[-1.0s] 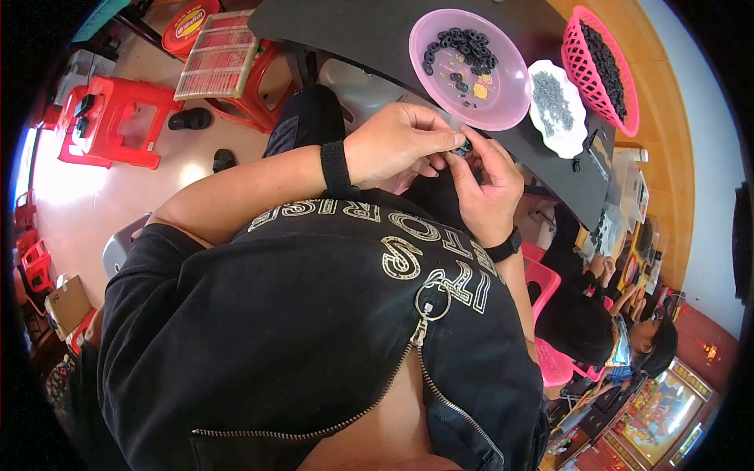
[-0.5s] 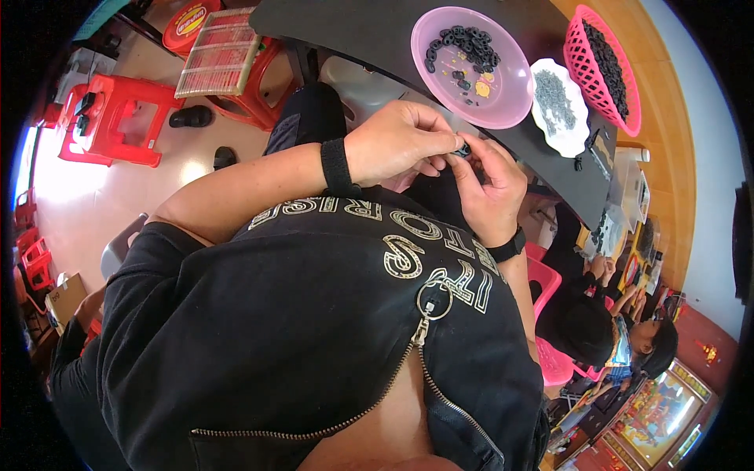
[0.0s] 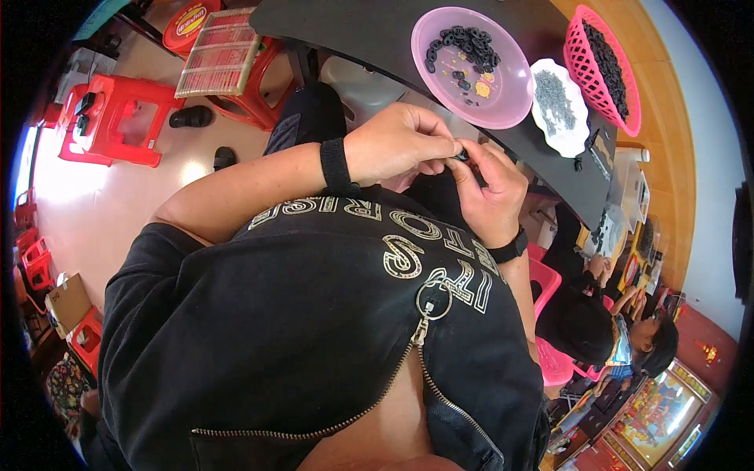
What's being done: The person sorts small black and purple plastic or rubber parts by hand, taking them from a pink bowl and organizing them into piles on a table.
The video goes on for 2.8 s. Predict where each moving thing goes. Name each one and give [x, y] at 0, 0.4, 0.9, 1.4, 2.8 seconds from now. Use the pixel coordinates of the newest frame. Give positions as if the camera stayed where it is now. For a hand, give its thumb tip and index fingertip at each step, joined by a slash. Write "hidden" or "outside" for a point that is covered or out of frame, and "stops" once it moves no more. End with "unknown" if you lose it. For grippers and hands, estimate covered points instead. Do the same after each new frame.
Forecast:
small black ring-shaped part: [462, 154] [462, 154] [499, 143] [564, 127] hidden
left hand: [458, 145]/[450, 155] [457, 147]/[452, 156] [446, 124]/[452, 137] [442, 109]/[450, 109] [450, 38]/[454, 34]
right hand: [451, 161]/[462, 141] [454, 160]/[462, 142] [507, 146]/[514, 127] [551, 115]/[559, 104] [580, 127]/[580, 121]

